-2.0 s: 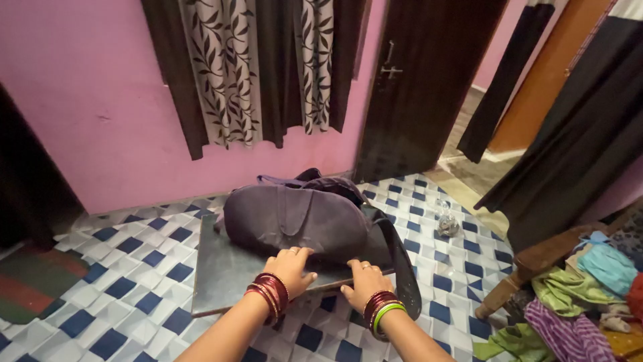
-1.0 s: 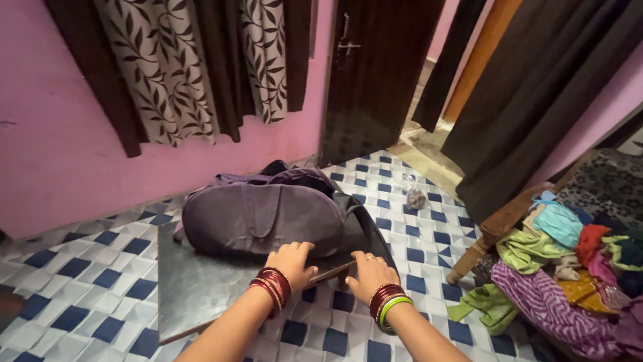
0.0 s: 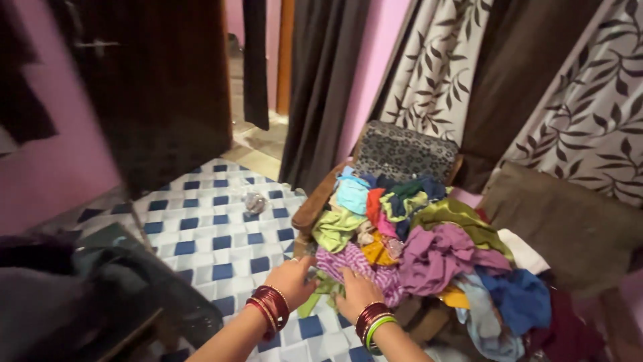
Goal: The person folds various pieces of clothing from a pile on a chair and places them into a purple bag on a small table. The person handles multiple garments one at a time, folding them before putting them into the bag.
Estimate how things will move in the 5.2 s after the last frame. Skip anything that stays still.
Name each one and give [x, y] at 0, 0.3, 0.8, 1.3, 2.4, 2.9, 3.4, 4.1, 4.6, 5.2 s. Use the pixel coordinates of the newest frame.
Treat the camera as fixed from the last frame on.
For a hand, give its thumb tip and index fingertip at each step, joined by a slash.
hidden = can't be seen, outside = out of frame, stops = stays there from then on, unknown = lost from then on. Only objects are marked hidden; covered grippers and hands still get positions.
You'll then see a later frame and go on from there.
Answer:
navy blue garment: [368, 181] [368, 181] [368, 181] [368, 181] [395, 171] [398, 136] [325, 159] [310, 191] [310, 193] [301, 203]
left hand: [316, 282]/[313, 263] [361, 237]/[361, 224] [391, 189]/[389, 183] [391, 175]/[387, 172] [400, 157]/[388, 153] [386, 106]/[384, 113] [341, 106]/[342, 107] [309, 167]/[294, 167] [310, 171]/[316, 149] [288, 193]/[275, 168]
right hand: [335, 295]/[343, 272] [377, 251]/[381, 233] [403, 203]/[407, 193] [395, 180]/[396, 174] [405, 136]/[402, 135] [423, 90]/[419, 91] [368, 110]/[362, 104] [328, 139]/[329, 133] [338, 133]/[328, 133] [332, 153]/[324, 151]

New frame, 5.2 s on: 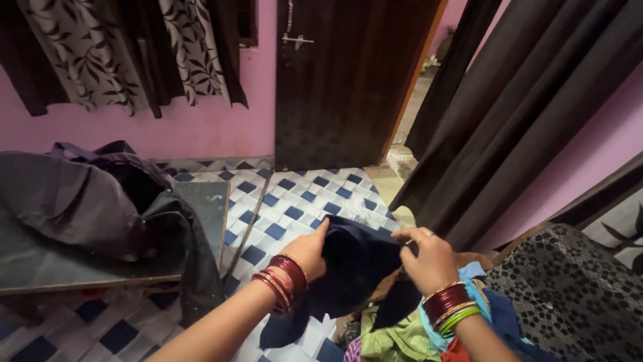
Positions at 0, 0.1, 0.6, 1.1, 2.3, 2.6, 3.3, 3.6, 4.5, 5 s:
purple duffel bag: [85, 204] [85, 204] [85, 204] [85, 204] [85, 204] [85, 204] [85, 204] [85, 204] [77, 177] [95, 189]
navy blue garment: [347, 271] [338, 269] [314, 271] [319, 286] [344, 252] [324, 302] [268, 273] [190, 222] [145, 150] [125, 159]
left hand: [317, 258]/[326, 216] [314, 253]/[314, 207] [309, 257]/[288, 200] [314, 270]/[349, 219] [330, 267]/[302, 224] [323, 263]/[292, 211] [257, 272]/[242, 211] [178, 210]/[176, 201] [106, 178]/[104, 166] [116, 176]/[123, 172]
right hand: [405, 248]/[396, 236] [389, 254]/[380, 239] [314, 286]/[316, 273] [329, 281]/[326, 258] [362, 195]/[366, 188] [353, 204]/[370, 188] [266, 257]/[255, 238] [194, 204]/[193, 174] [136, 146]/[153, 140] [126, 159]/[136, 150]

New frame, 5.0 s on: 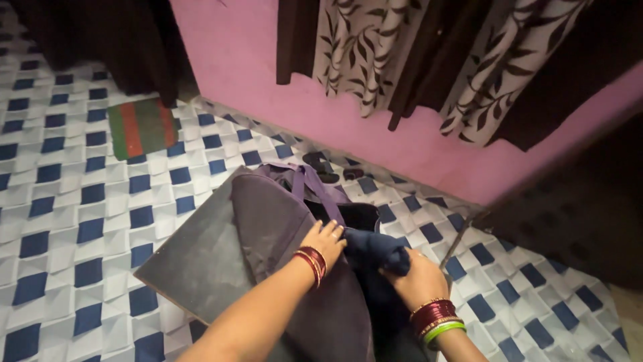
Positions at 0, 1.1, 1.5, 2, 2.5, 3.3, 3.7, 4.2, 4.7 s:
purple duffel bag: [311, 259] [325, 260] [343, 270] [338, 269] [343, 270] [324, 255] [304, 256] stops
navy blue garment: [378, 263] [370, 271] [423, 262] [369, 261] [316, 293] hidden hidden hidden hidden
left hand: [339, 248]/[345, 238] [279, 280]/[282, 262] [247, 328]/[249, 266] [271, 304]/[270, 245] [287, 308]/[271, 247] [313, 279]/[315, 249] [365, 329]/[376, 291] outside unknown
right hand: [383, 269]/[396, 253] [384, 270]/[376, 253] [441, 249]/[444, 234] [388, 278]/[385, 250] [323, 312]/[337, 293] [328, 304]/[338, 293] outside/[405, 350] outside unknown

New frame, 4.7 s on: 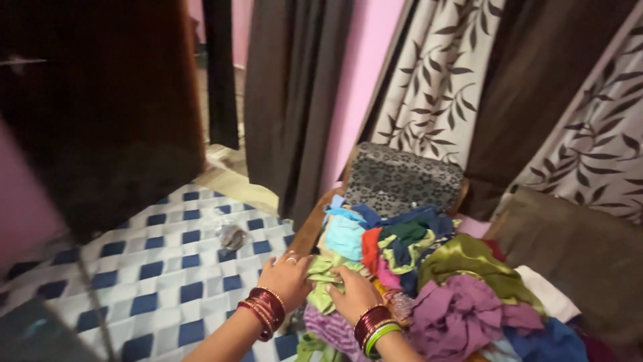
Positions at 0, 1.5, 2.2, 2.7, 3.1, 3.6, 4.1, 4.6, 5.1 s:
orange-red garment: [371, 248] [357, 271] [363, 226] [333, 229] [293, 244] [250, 273] [282, 256] [306, 245] [295, 270]
left hand: [313, 285]/[309, 256] [379, 252]/[371, 247] [378, 181]/[374, 179] [352, 154]/[346, 154] [318, 168]/[313, 165] [281, 192]/[273, 187] [283, 262]/[313, 226] [297, 256]/[287, 224] [303, 235]/[275, 230]
right hand: [328, 288]/[334, 271] [367, 245]/[371, 240] [390, 181]/[380, 162] [372, 184]/[359, 159] [348, 216]/[338, 205] [300, 237]/[283, 225] [310, 184]/[311, 179] [335, 199]/[331, 191] [326, 262]/[316, 241]

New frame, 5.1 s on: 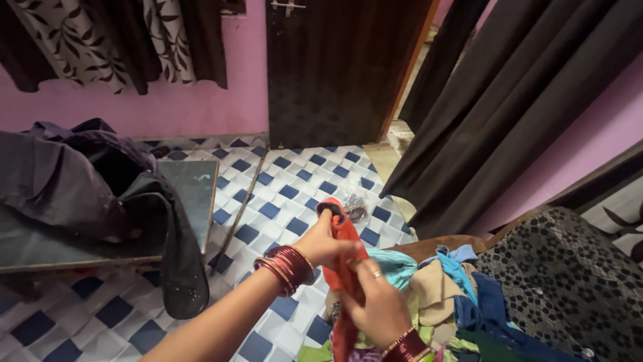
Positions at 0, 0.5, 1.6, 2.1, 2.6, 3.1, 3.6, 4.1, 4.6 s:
purple duffel bag: [75, 184] [75, 184] [75, 184] [75, 184] [75, 184] [75, 184] [75, 184] [82, 168] [91, 151]
orange-red garment: [345, 271] [314, 281] [350, 280] [322, 293] [275, 258] [145, 190] [116, 154] [132, 139] [121, 155]
left hand: [353, 245]/[338, 221] [340, 254]/[360, 221] [343, 259]/[347, 241] [315, 282]/[307, 214] [272, 249]/[261, 187] [136, 185]/[137, 172] [104, 160]/[105, 142] [113, 168]/[123, 159] [79, 186]/[81, 181]
right hand: [345, 288]/[352, 261] [340, 261]/[351, 216] [397, 197]/[394, 201] [354, 228]/[357, 216] [283, 257]/[283, 230] [152, 187]/[161, 155] [125, 153]/[131, 138] [139, 140]/[148, 130] [126, 154]/[133, 143]

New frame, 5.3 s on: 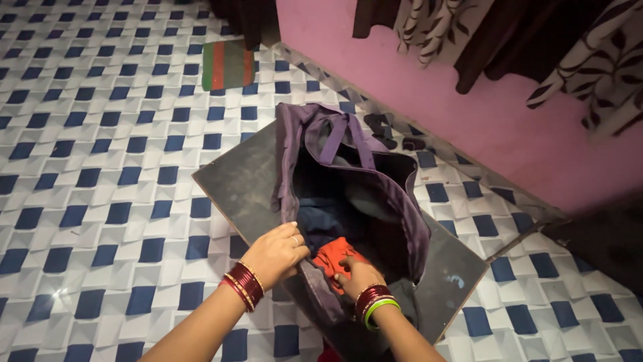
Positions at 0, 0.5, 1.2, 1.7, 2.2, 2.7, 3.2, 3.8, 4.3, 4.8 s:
purple duffel bag: [347, 201] [333, 196] [338, 228] stops
orange-red garment: [337, 261] [362, 283] hidden hidden hidden hidden hidden hidden hidden hidden
left hand: [295, 266]/[304, 252] [346, 285]/[361, 235] outside unknown
right hand: [336, 276]/[344, 261] [385, 289]/[394, 275] outside unknown

